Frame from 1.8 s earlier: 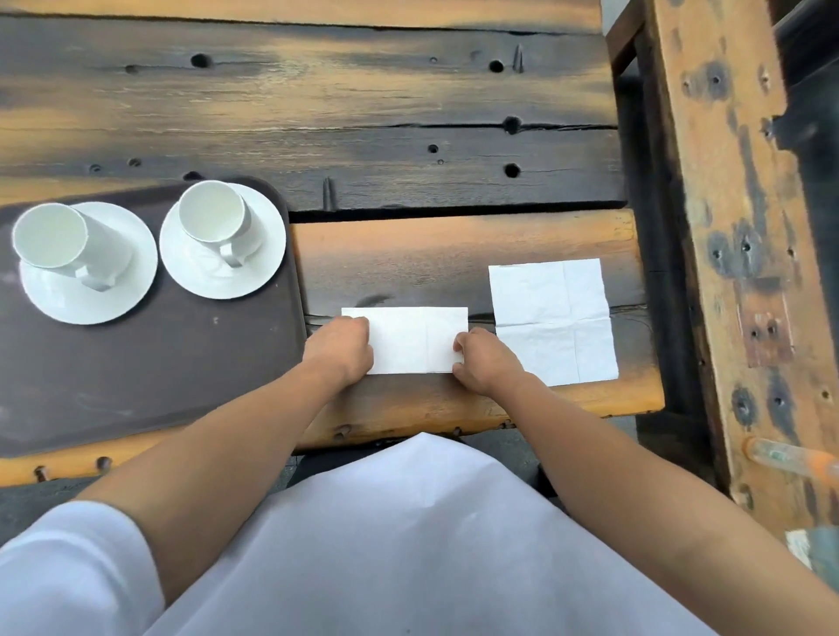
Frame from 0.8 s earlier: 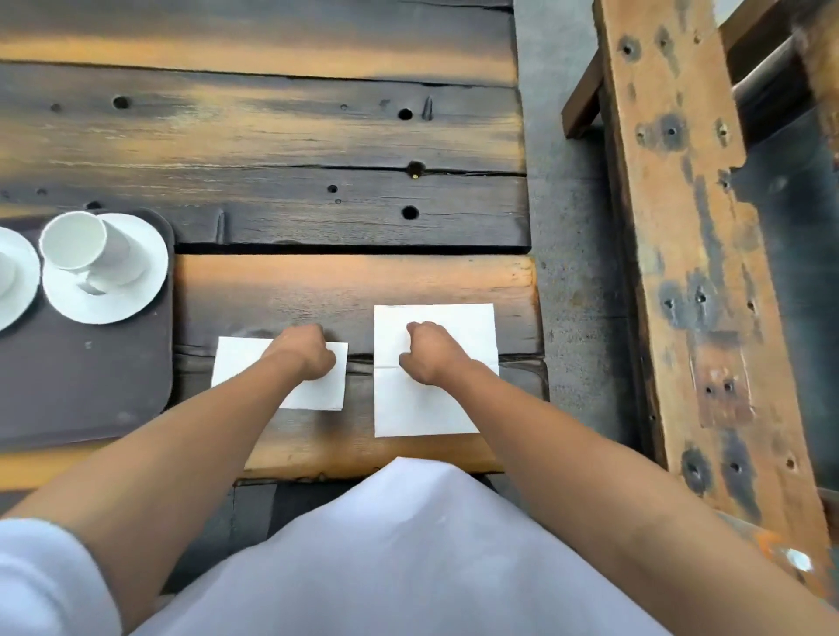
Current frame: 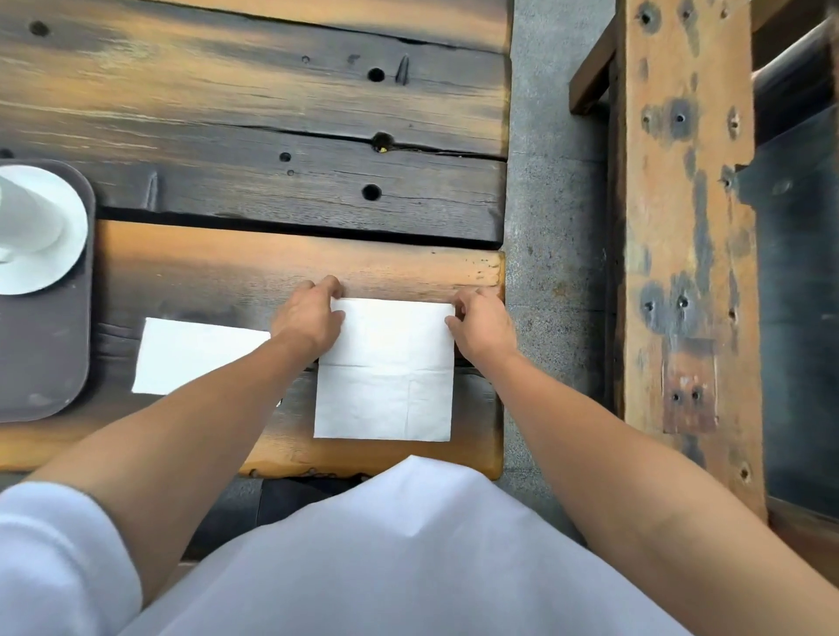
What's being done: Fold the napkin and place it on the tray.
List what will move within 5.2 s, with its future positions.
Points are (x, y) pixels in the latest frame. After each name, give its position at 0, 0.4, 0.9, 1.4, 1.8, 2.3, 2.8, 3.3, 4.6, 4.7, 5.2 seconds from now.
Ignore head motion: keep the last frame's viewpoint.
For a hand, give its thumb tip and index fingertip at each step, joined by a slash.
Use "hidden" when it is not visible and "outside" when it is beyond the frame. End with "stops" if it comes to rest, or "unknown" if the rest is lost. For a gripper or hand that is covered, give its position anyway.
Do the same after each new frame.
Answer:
white paper napkin: (387, 370) (389, 368) (377, 355) (363, 357) (351, 368) (341, 390) (340, 403) (337, 401) (364, 363) stops
left hand: (336, 307)/(338, 293) (338, 304)/(340, 304) (322, 298)/(329, 285) (310, 302)/(317, 302) (295, 316)/(301, 319) (277, 350)/(285, 355) (278, 366)/(284, 372) (277, 365)/(278, 372) (299, 389)/(314, 370) (299, 393)/(316, 369) (310, 341)/(318, 324)
right hand: (452, 317)/(454, 301) (464, 316)/(453, 302) (464, 307)/(451, 298) (423, 310)/(421, 282) (429, 313)/(416, 316) (418, 327)/(403, 319) (417, 334)/(405, 336) (407, 329)/(395, 327) (419, 384)/(414, 372) (421, 392)/(414, 372) (411, 341)/(400, 320)

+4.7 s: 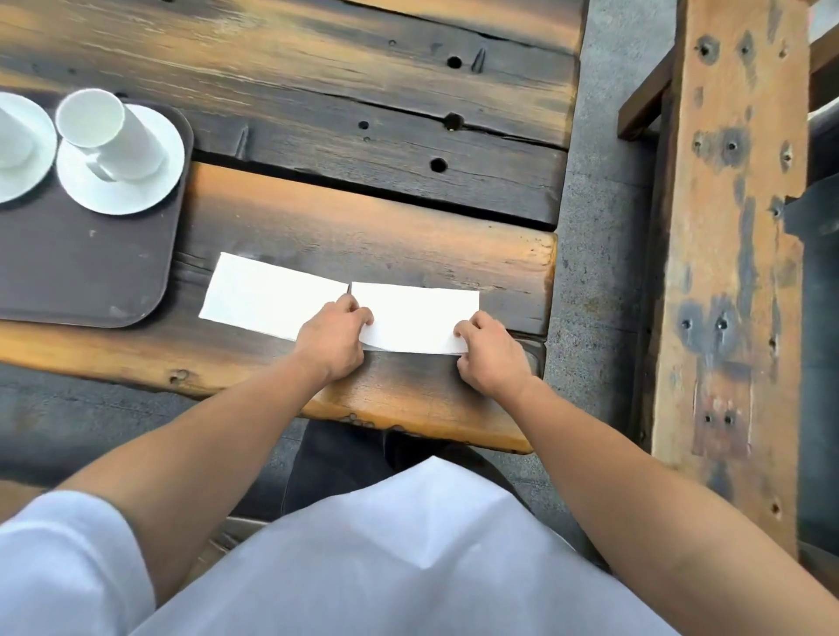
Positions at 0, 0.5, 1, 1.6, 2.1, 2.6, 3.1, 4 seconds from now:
white paper napkin: (414, 319) (416, 316) (414, 318) (403, 310) (289, 336) (269, 308) (276, 299) (275, 290)
left hand: (351, 337)/(368, 319) (369, 290)/(376, 277) (373, 289)/(377, 283) (357, 280)/(354, 288) (237, 292)/(215, 303) (210, 263)/(210, 272) (213, 253)/(214, 266) (208, 237)/(209, 264)
right hand: (466, 353)/(460, 335) (463, 302)/(453, 284) (459, 294)/(460, 289) (458, 296)/(463, 297) (354, 318)/(358, 325) (333, 295)/(334, 301) (340, 286)/(340, 297) (343, 273)/(347, 296)

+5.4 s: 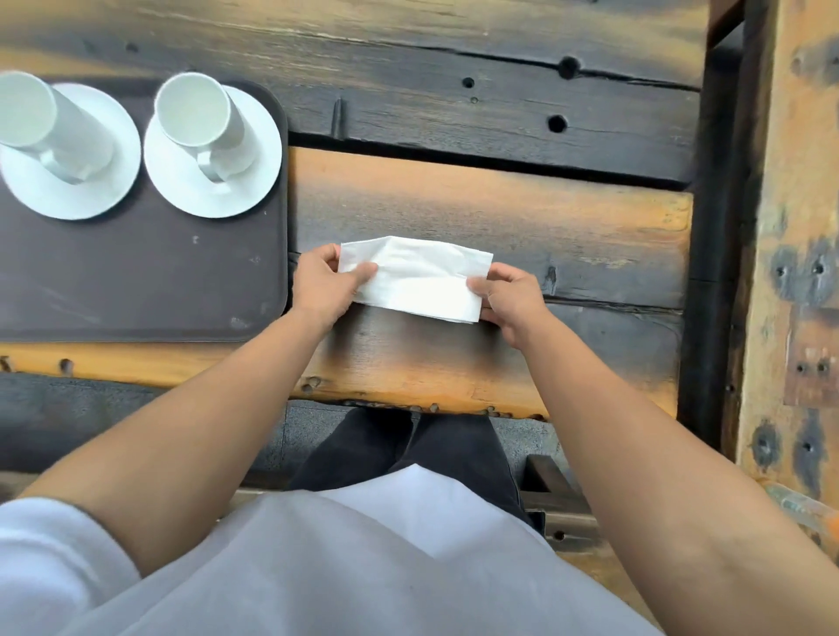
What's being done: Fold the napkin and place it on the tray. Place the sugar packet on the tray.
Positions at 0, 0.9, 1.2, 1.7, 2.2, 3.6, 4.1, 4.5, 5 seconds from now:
white paper napkin: (416, 278) (405, 271) (310, 299) (180, 298) (176, 277) (187, 287) stops
left hand: (375, 269)/(364, 261) (349, 278)/(354, 274) (240, 304)/(252, 304) (108, 319)/(114, 321) (103, 284)/(107, 289) outside outside outside outside
right hand: (469, 287)/(467, 277) (464, 289)/(462, 271) (369, 322)/(368, 306) (236, 306)/(233, 291) (222, 282)/(223, 269) (16, 258)/(10, 259) outside outside outside

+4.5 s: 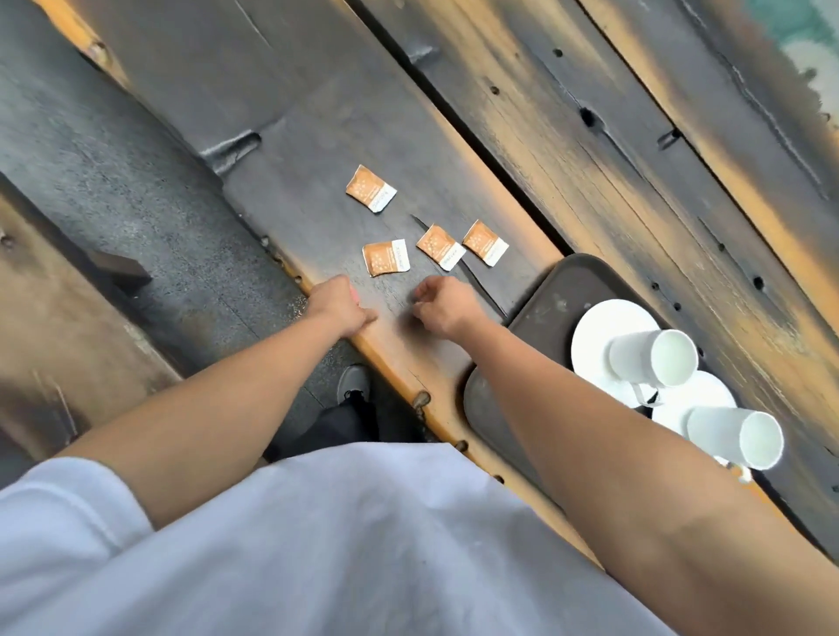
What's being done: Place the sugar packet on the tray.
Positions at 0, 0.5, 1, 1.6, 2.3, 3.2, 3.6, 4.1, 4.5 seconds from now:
orange and white sugar packet: (385, 257) (375, 258) (390, 272) (387, 279) (354, 256) (362, 255) (363, 255) (361, 260) hidden
orange and white sugar packet: (371, 189) (371, 189) (371, 189) (371, 189) (366, 187) (380, 200) (386, 205) (383, 225) (363, 255)
left hand: (379, 312)/(352, 301) (377, 316)/(351, 303) (354, 259)/(363, 271) (387, 224)/(426, 259) (354, 226)/(375, 243) (357, 231)/(381, 246) (358, 234)/(381, 248) (358, 230)/(391, 251) (357, 226)/(391, 248)
right hand: (422, 306)/(412, 302) (387, 260)/(372, 243) (396, 263)/(399, 263) (396, 271)/(400, 272) (374, 185)/(378, 171) (370, 203)/(403, 198) (384, 206)/(400, 209) (392, 227)/(397, 227) (380, 258)/(377, 259)

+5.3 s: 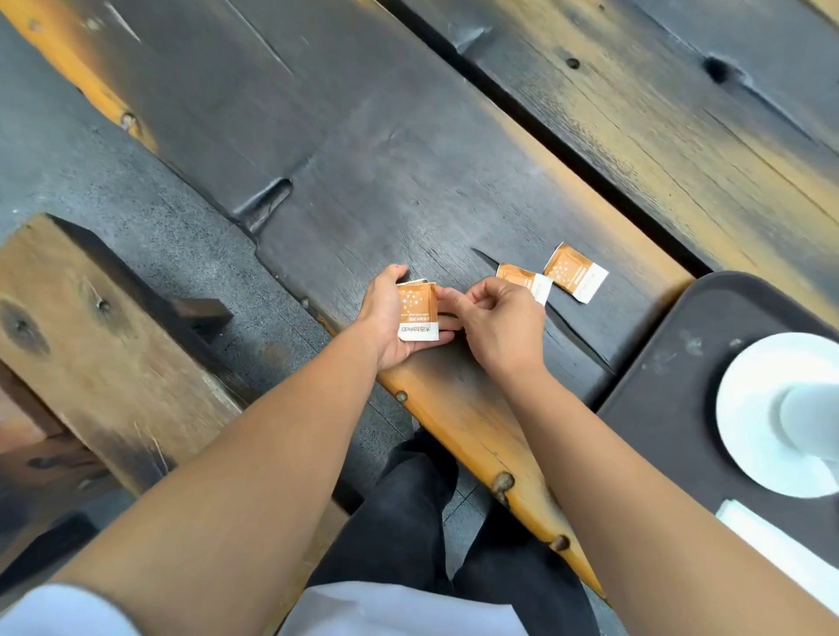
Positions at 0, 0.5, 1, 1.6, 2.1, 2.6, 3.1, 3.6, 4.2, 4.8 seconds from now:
orange and white sugar packet: (524, 282) (509, 284) (484, 286) (416, 313) (424, 311) (426, 308) (428, 306) (428, 305) (427, 305) hidden
orange and white sugar packet: (575, 273) (575, 273) (575, 273) (575, 273) (575, 273) (575, 273) (562, 262) (555, 265) (475, 290) (429, 305)
left hand: (411, 268)/(450, 299) (414, 267)/(451, 299) (414, 262)/(449, 300) (407, 250)/(454, 297) (415, 253)/(454, 300) stops
right hand: (446, 290)/(462, 310) (516, 296)/(516, 269) (491, 287)/(492, 292) (431, 317)/(439, 324) (432, 315)/(439, 322) (522, 296)/(522, 309) (562, 268)/(570, 250) (537, 267)/(572, 260) (470, 291)/(478, 289) (421, 317)/(455, 310)

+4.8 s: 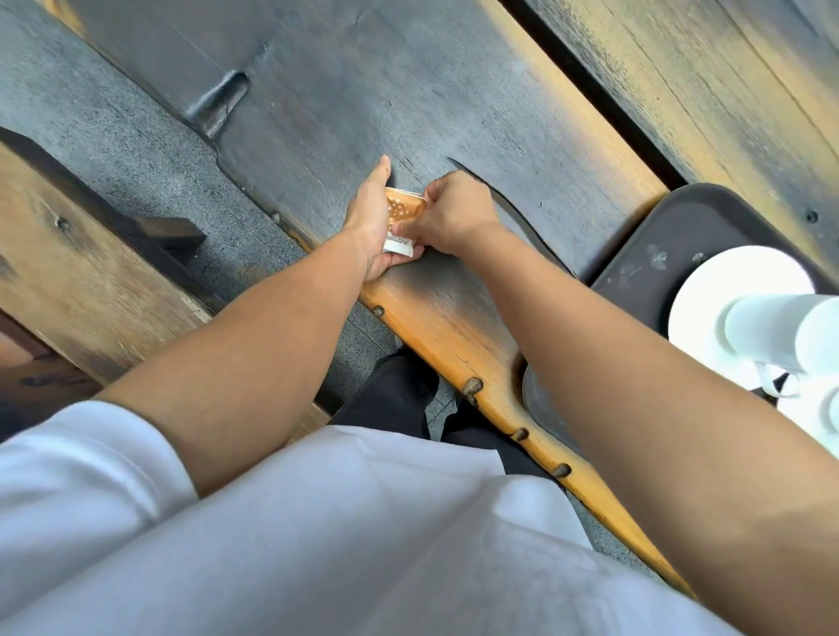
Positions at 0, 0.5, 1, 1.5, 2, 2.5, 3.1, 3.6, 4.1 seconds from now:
orange and white sugar packet: (404, 220) (407, 239) (577, 335) (662, 324) (644, 295) (642, 302) stops
left hand: (393, 160)/(419, 200) (408, 174)/(436, 236) (608, 303)/(597, 340) (666, 321)/(656, 327) (645, 296)/(634, 307) (630, 391)/(612, 397) (654, 484)/(649, 496) (654, 478)/(638, 467) (634, 461)/(655, 476)
right hand: (395, 232)/(429, 225) (418, 234)/(414, 220) (595, 328)/(600, 333) (667, 331)/(671, 333) (655, 317)/(645, 303) (684, 404)/(669, 389) (703, 528)/(681, 514) (781, 560)/(773, 543) (749, 542)/(764, 561)

